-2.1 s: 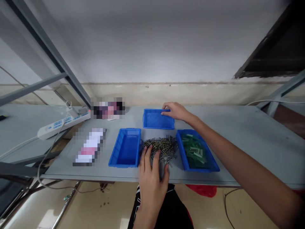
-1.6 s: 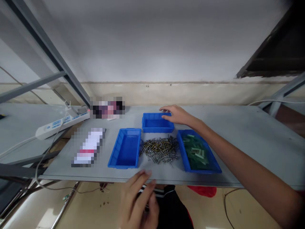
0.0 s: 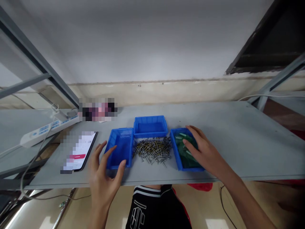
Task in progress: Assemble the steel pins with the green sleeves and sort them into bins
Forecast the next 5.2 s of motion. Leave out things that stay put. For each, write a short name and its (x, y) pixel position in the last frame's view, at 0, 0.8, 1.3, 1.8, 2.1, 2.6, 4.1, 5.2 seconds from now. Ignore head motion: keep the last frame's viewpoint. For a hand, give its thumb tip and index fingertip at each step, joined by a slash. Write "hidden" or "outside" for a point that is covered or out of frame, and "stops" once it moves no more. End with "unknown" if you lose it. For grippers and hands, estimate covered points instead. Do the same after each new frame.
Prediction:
left hand: (123, 158)/(118, 148) (144, 192)/(154, 188) (146, 185)/(155, 183) (146, 184)/(156, 181) (125, 184)/(133, 178) (132, 139)/(135, 133) (138, 133)/(144, 125) (124, 144)/(124, 136)
right hand: (186, 140)/(184, 127) (157, 154)/(153, 144) (158, 153)/(160, 145) (158, 153)/(159, 147) (172, 147)/(171, 134) (174, 160)/(179, 138) (176, 162)/(178, 141) (181, 163)/(184, 142)

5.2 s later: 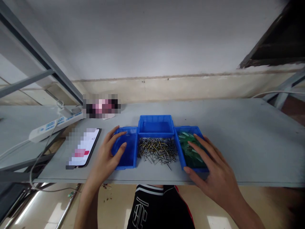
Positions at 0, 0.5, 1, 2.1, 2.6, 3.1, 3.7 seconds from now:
left hand: (126, 143)/(127, 134) (127, 143)/(127, 133) (125, 142)/(125, 133) (126, 142)/(127, 134) (126, 142)/(127, 133) (84, 153)/(98, 148) (100, 177)/(112, 179)
right hand: (187, 165)/(190, 143) (186, 165)/(190, 143) (187, 165)/(189, 144) (186, 165)/(189, 143) (186, 165)/(190, 142) (163, 158)/(156, 153) (157, 151)/(155, 157)

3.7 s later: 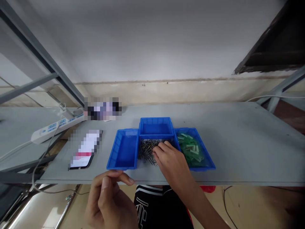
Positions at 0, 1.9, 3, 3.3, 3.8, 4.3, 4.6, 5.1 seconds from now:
steel pin: hidden (159, 160) (132, 154) (126, 153) stops
steel pin: hidden hidden hidden (146, 151) (149, 159) (156, 163) (159, 161) (137, 149)
left hand: (106, 176)/(118, 177) (154, 157)/(159, 155) (118, 157)/(114, 153) (117, 155)/(115, 153) (141, 164)/(148, 161) (151, 167)/(158, 164) (154, 166)/(160, 163) (133, 157)/(135, 152)
right hand: (157, 152)/(155, 158) (159, 156)/(155, 154) (151, 157)/(148, 153) (148, 150)/(149, 154) (155, 162)/(154, 167) (159, 167)/(155, 159) (162, 167)/(160, 156) (158, 161)/(155, 157)

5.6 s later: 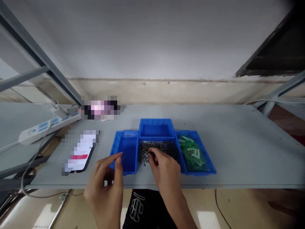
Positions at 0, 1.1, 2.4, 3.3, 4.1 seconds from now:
steel pin: hidden hidden hidden (169, 185) (163, 185)
left hand: (120, 158)/(121, 155) (118, 163)/(122, 162) (114, 159)/(112, 155) (157, 184)/(170, 180) (157, 185)/(168, 183)
right hand: (152, 155)/(148, 151) (155, 164)/(152, 160) (206, 155)/(206, 155) (177, 189)/(177, 191) (166, 188)/(162, 185)

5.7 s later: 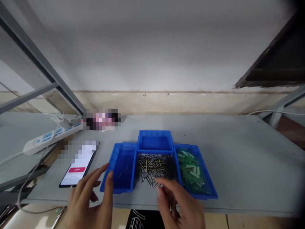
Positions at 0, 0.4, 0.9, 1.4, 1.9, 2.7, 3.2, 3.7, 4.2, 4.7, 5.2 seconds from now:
brass-tinted steel pin: hidden hidden (146, 164) (156, 183) (153, 181) (135, 174) (131, 171) (127, 167) stops
steel pin: hidden hidden hidden hidden hidden hidden (143, 167) (149, 183) (167, 193) (156, 183) (122, 168)
left hand: (112, 173)/(108, 165) (117, 176)/(118, 172) (116, 183)/(119, 178) (143, 189)/(145, 181) (151, 191)/(153, 193) (128, 190)/(132, 185) (110, 177)/(112, 171) (139, 191)/(147, 182) (161, 196)/(171, 194) (152, 188)/(157, 186) (120, 176)/(120, 169)

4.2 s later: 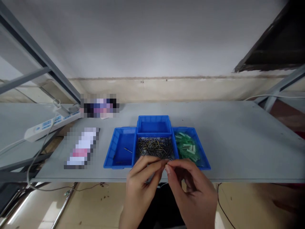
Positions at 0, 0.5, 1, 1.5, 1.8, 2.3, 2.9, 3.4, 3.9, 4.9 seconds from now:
steel pin: (165, 165) (155, 159) (123, 148) (116, 148) stops
steel pin: hidden hidden hidden hidden hidden (159, 175) (162, 175) (145, 157) (158, 160) hidden
steel pin: hidden hidden hidden hidden hidden hidden hidden (165, 162) (168, 150) (159, 158)
left hand: (160, 167)/(169, 164) (151, 162)/(157, 159) (121, 153)/(121, 147) (125, 177)/(129, 172) (137, 191)/(143, 187) (161, 178)/(165, 174) (158, 176)/(162, 179) (141, 160)/(146, 160) (153, 164)/(157, 162) (148, 166)/(151, 156)
right hand: (169, 167)/(169, 165) (157, 161)/(155, 156) (154, 160)/(150, 155) (161, 148)/(159, 151) (161, 146)/(160, 150) (166, 176)/(164, 178) (165, 177)/(161, 172) (172, 168)/(165, 164) (172, 153)/(167, 151) (165, 156)/(163, 160)

